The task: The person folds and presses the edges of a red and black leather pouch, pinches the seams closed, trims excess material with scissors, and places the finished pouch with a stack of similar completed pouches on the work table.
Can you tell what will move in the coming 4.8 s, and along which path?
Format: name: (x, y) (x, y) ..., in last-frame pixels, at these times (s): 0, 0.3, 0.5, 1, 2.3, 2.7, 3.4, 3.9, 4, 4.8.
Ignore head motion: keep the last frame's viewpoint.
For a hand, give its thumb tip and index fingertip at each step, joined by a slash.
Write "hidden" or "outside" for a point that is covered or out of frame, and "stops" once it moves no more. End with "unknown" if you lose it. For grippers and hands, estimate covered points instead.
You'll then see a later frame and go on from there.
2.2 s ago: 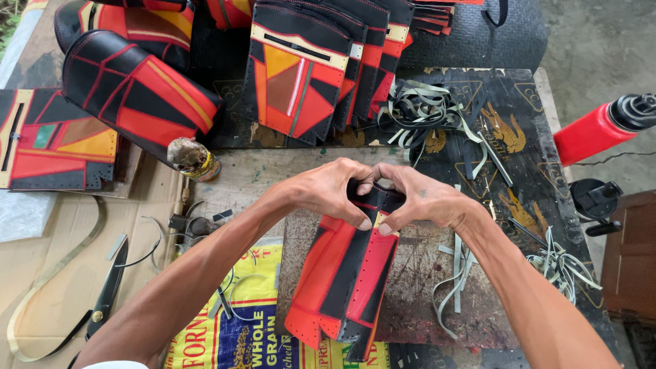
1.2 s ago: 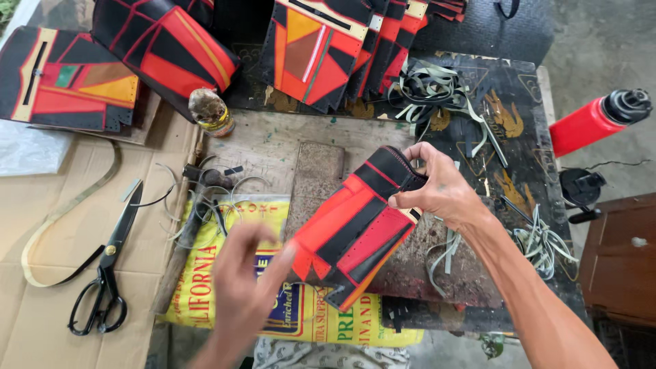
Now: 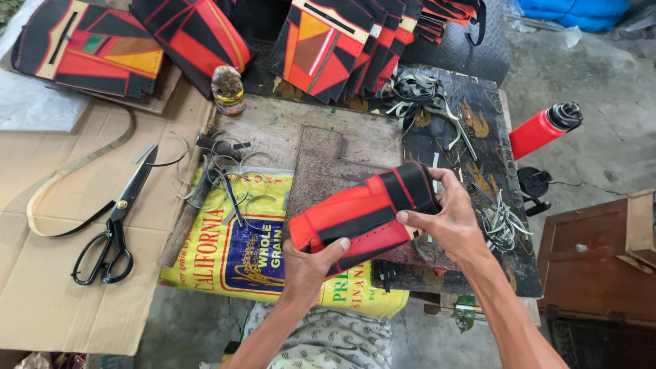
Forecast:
red and black leather pouch: (361, 215) (345, 213) (343, 214) (336, 214) (342, 208) (350, 198) (357, 199) (362, 196) (363, 193) (367, 189)
left hand: (347, 243)/(342, 222) (325, 243)/(321, 217) (326, 264)/(331, 216) (330, 252)/(339, 232) (335, 246)/(347, 226) (340, 245)/(351, 203) (318, 202)/(302, 202) (317, 190)/(329, 183) (318, 191)/(327, 180) (336, 194)/(344, 181)
right hand: (397, 217)/(418, 174) (395, 191)/(391, 161) (391, 190)/(392, 158) (385, 192)/(383, 181) (352, 222)/(383, 178) (380, 202)/(414, 163) (392, 198)/(404, 181) (391, 195)/(403, 177) (401, 191)/(406, 175) (362, 206)/(364, 174)

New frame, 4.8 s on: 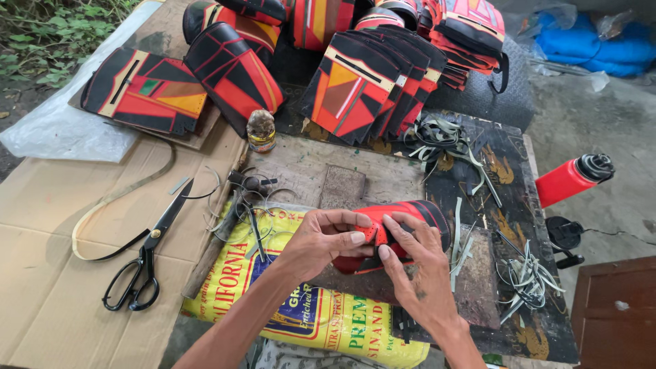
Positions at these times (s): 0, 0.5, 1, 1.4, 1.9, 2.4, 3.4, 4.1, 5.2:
red and black leather pouch: (390, 234) (395, 231) (396, 231) (395, 231) (394, 233) (391, 234) (362, 217) (363, 211) (389, 244)
left hand: (358, 236)/(366, 223) (369, 231)/(374, 219) (373, 229)/(378, 217) (373, 231)/(377, 220) (367, 243)/(370, 227) (373, 252)/(369, 241) (379, 261)/(377, 260) (380, 270)/(382, 271) (374, 261)/(369, 253)
right hand: (384, 251)/(387, 219) (391, 243)/(393, 214) (394, 241)/(397, 212) (393, 240)/(394, 213) (391, 251)/(389, 220) (393, 259)/(399, 234) (395, 261)/(399, 257) (399, 257)/(399, 257) (396, 264)/(399, 244)

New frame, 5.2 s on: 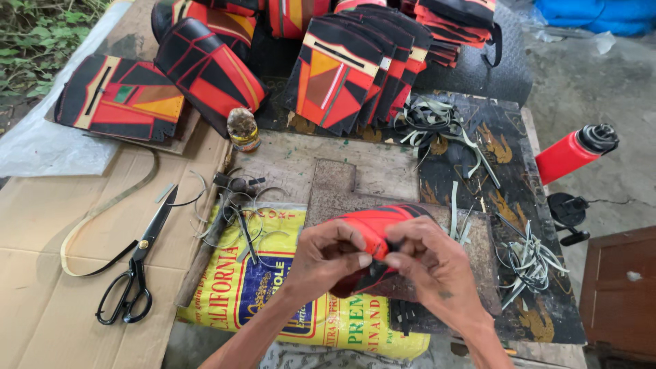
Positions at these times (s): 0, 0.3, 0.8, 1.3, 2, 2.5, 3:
red and black leather pouch: (379, 238) (376, 240) (372, 228) (363, 216) (362, 212) (368, 222) (367, 224)
left hand: (365, 257)/(359, 249) (355, 229)/(370, 203) (369, 220)/(370, 179) (346, 233)/(338, 202) (375, 225)/(379, 214) (370, 229)/(357, 213) (372, 239)/(357, 220)
right hand: (388, 258)/(389, 237) (396, 246)/(387, 218) (384, 236)/(387, 207) (381, 215)/(397, 198) (393, 216)/(403, 197) (401, 229)/(396, 206) (393, 243)/(394, 220)

